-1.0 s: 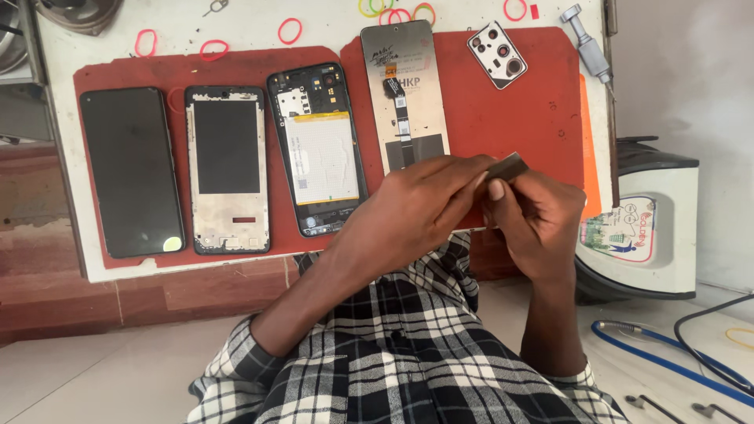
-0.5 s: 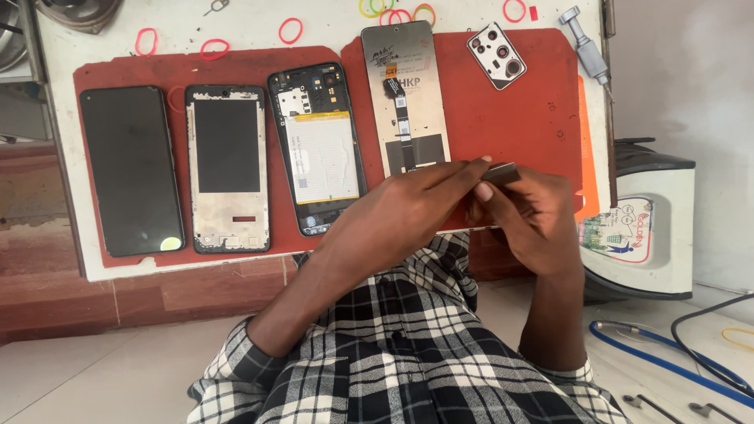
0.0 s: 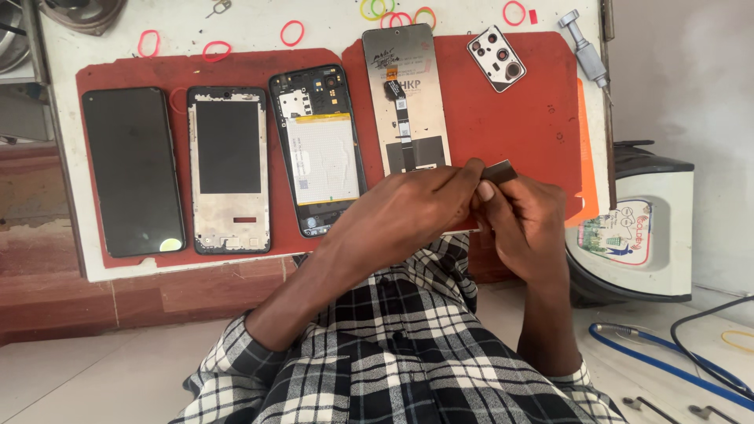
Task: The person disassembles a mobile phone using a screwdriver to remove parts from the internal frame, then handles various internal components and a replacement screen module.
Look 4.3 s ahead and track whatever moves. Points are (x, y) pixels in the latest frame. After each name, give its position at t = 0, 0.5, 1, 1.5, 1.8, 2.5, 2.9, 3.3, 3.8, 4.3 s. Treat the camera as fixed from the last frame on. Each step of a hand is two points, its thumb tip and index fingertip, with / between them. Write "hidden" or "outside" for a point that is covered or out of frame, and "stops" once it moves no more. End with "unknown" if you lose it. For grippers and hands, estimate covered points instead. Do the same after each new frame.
small thin dark metal plate: (498, 173) (494, 174) (490, 181) (487, 179) (489, 176) (518, 153) (498, 164) (503, 170) (501, 168) (492, 177)
left hand: (468, 208)/(473, 165) (478, 206)/(472, 170) (466, 201)/(468, 167) (452, 196)/(461, 157) (456, 196)/(463, 157) (456, 184)/(469, 134) (474, 165)/(483, 136) (483, 178)/(493, 156) (479, 187)/(495, 155) (489, 193)/(491, 165)
right hand: (484, 181)/(480, 204) (483, 180)/(478, 190) (479, 185)/(475, 190) (478, 182)/(474, 184) (478, 180)/(474, 188) (508, 164)/(491, 188) (499, 174)/(479, 201) (499, 179)/(495, 173) (496, 180)/(500, 178) (487, 184)/(499, 184)

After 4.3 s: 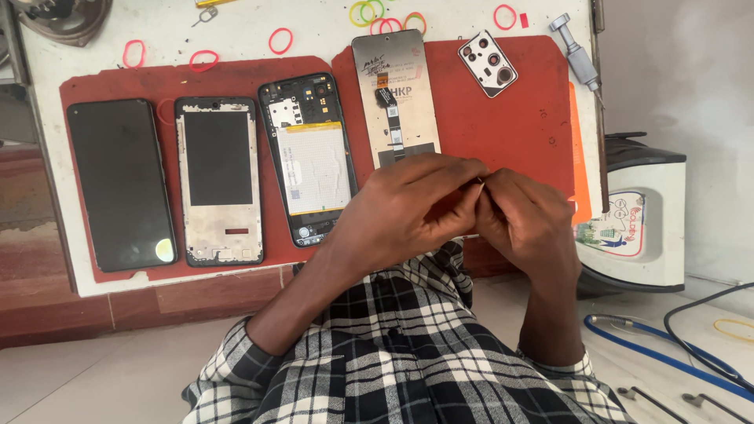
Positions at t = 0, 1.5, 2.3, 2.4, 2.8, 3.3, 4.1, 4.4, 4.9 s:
left hand: (478, 197)/(479, 169) (453, 184)/(457, 161) (457, 184)/(467, 165) (459, 186)/(467, 163) (461, 200)/(464, 173) (462, 204)/(468, 182) (448, 192)/(475, 168) (454, 193)/(467, 172) (438, 201)/(466, 163)
right hand: (477, 187)/(489, 187) (474, 193)/(473, 194) (468, 189)/(463, 181) (466, 188)/(463, 182) (456, 196)/(470, 194) (456, 199)/(473, 198) (475, 193)/(469, 186) (472, 194)/(466, 181) (464, 199)/(465, 190)

